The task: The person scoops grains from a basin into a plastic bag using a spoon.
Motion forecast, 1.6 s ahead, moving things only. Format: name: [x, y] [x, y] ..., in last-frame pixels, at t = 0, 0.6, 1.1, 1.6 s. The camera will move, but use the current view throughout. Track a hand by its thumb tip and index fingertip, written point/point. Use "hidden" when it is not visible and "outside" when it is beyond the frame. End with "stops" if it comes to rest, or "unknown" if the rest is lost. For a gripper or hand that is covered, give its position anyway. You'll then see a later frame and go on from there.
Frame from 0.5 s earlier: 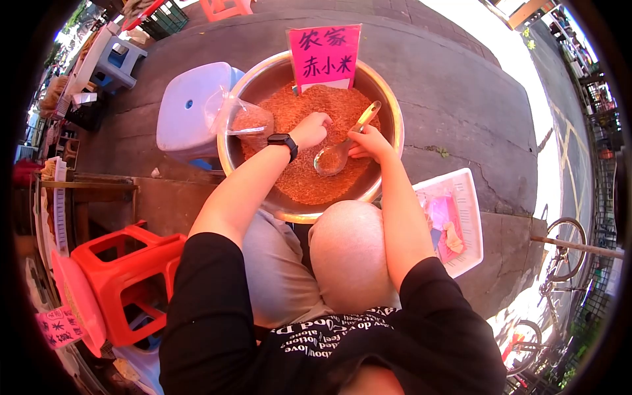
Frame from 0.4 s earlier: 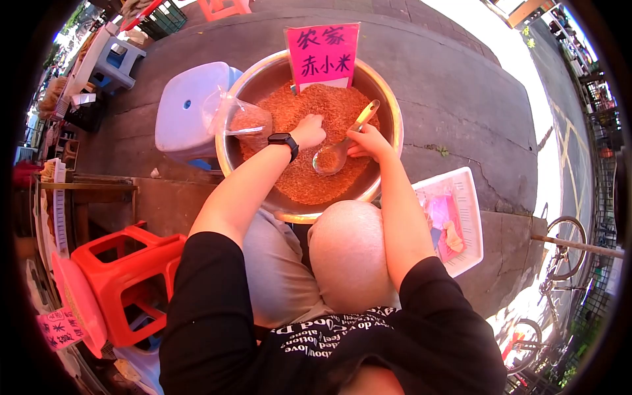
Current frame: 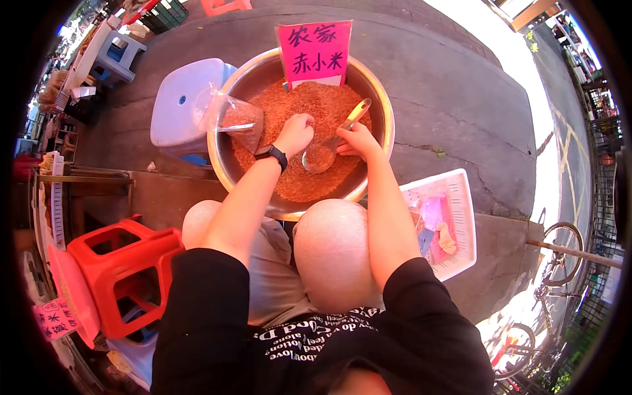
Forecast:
left hand: [307, 127]/[312, 121] [302, 136]/[299, 128] [316, 131]/[317, 136] [313, 123]/[313, 128]

